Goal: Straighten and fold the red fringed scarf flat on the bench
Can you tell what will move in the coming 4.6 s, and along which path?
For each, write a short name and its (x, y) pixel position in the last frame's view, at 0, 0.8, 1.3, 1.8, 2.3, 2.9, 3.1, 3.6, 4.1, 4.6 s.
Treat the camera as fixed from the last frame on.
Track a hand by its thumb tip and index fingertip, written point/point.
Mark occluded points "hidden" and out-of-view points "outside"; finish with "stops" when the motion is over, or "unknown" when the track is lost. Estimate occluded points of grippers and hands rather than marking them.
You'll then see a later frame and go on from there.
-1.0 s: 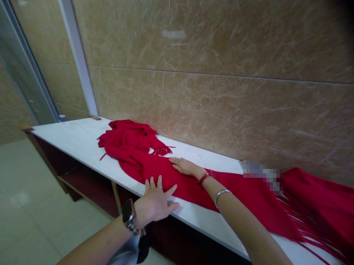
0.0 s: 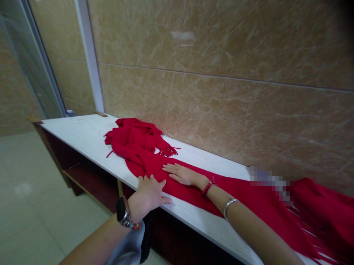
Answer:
red fringed scarf: (160, 169) (160, 169) (160, 169) (194, 178) (194, 179) (196, 178) (195, 184) (192, 183) (191, 180) (191, 180)
left hand: (170, 201)/(165, 182) (192, 193)/(190, 181) (197, 196)/(197, 183) (187, 191)/(197, 191) (189, 191)/(191, 194) (187, 190)/(194, 193) (183, 199)/(197, 204) (197, 215)/(202, 208) (196, 221)/(202, 208) (200, 232)/(202, 208)
right hand: (169, 176)/(162, 170) (208, 201)/(202, 185) (212, 209)/(204, 194) (210, 210)/(204, 197) (215, 204)/(211, 206) (217, 205)/(211, 203) (217, 214)/(209, 215) (207, 211)/(196, 199) (204, 201)/(192, 191) (197, 191)/(186, 184)

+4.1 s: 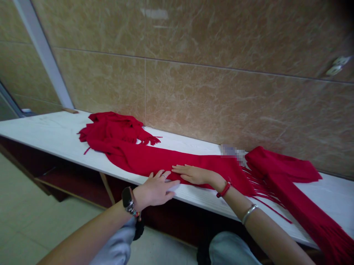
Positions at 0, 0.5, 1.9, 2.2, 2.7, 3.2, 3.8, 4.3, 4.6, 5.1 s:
left hand: (173, 192)/(179, 182) (176, 198)/(179, 182) (175, 174)/(178, 165) (177, 175)/(177, 164) (188, 184)/(191, 175) (176, 176)/(179, 168) (165, 154)/(167, 151) (171, 152)/(170, 152) (170, 152)/(167, 152) (168, 152)/(166, 151)
right hand: (181, 177)/(171, 171) (175, 170)/(166, 166) (193, 180)/(189, 169) (212, 180)/(207, 172) (214, 181)/(208, 170) (218, 179)/(213, 167) (181, 179)/(173, 177) (174, 176)/(173, 177) (172, 176)/(172, 179) (164, 176)/(164, 179)

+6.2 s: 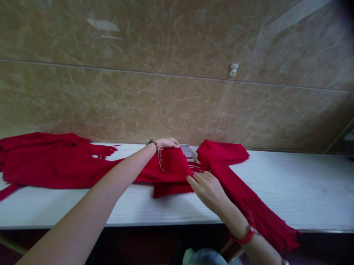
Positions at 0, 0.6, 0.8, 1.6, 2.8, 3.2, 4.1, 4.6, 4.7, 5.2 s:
red fringed scarf: (145, 169) (157, 174) (156, 174) (120, 172) (104, 174) (100, 177) (103, 176) stops
left hand: (181, 149)/(179, 150) (181, 152)/(186, 151) (180, 151)/(184, 153) (183, 153)/(184, 152) (140, 187)/(148, 185) unknown
right hand: (192, 179)/(189, 181) (191, 185)/(188, 187) (192, 182)/(186, 178) (192, 187)/(183, 179) (192, 186)/(183, 180) (192, 186)/(183, 180) (194, 187)/(184, 180) (185, 189)/(176, 185) (184, 186)/(176, 183) (183, 193)/(178, 193)

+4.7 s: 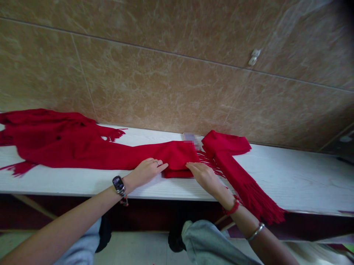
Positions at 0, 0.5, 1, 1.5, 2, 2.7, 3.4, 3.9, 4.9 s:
red fringed scarf: (119, 156) (117, 158) (118, 157) (116, 157) (116, 157) (121, 157) (127, 157) (120, 156) (117, 157)
left hand: (158, 169)/(165, 167) (145, 168)/(151, 168) (138, 166)/(155, 163) (171, 155)/(171, 148) (154, 148)/(154, 144) (136, 138)/(133, 141) (135, 144)/(137, 139) (76, 163)/(79, 147) (57, 114)/(56, 105)
right hand: (193, 169)/(184, 167) (191, 175)/(186, 175) (190, 178)/(186, 175) (177, 151)/(180, 144) (178, 151)/(178, 144) (166, 159)/(170, 149) (167, 159)/(171, 149) (141, 165)/(140, 151) (130, 175)/(130, 164)

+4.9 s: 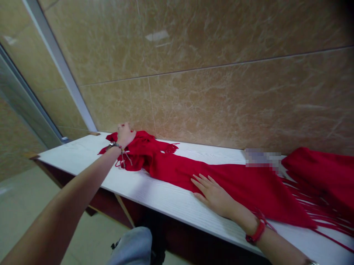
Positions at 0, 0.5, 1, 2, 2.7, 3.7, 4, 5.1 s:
red fringed scarf: (174, 169) (176, 170) (178, 171) (193, 175) (197, 169) (199, 171) (199, 170) (195, 168)
right hand: (194, 194)/(190, 180) (194, 193)/(191, 180) (195, 193)/(190, 180) (243, 200)/(235, 185) (268, 215)/(250, 187) (275, 211)/(268, 207) (277, 211)/(267, 206) (274, 202)/(264, 203)

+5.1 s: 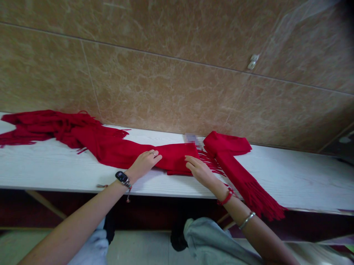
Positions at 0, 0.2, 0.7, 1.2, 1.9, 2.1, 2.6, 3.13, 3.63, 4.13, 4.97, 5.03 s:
red fringed scarf: (138, 152) (139, 152) (139, 153) (138, 155) (140, 154) (140, 153) (141, 156) (142, 156) (143, 158) (141, 155) stops
left hand: (155, 159)/(160, 160) (156, 165)/(162, 164) (158, 166)/(160, 169) (157, 176)/(163, 174) (150, 174)/(153, 165) (148, 173)/(150, 164) (142, 170)/(145, 167) (134, 165)/(142, 161) (132, 169)/(139, 169) (144, 173)/(149, 172) (150, 172)/(152, 172) (150, 172)/(151, 172)
right hand: (189, 166)/(185, 169) (195, 169)/(187, 166) (194, 170)/(191, 173) (192, 175)/(190, 177) (158, 150)/(155, 149) stops

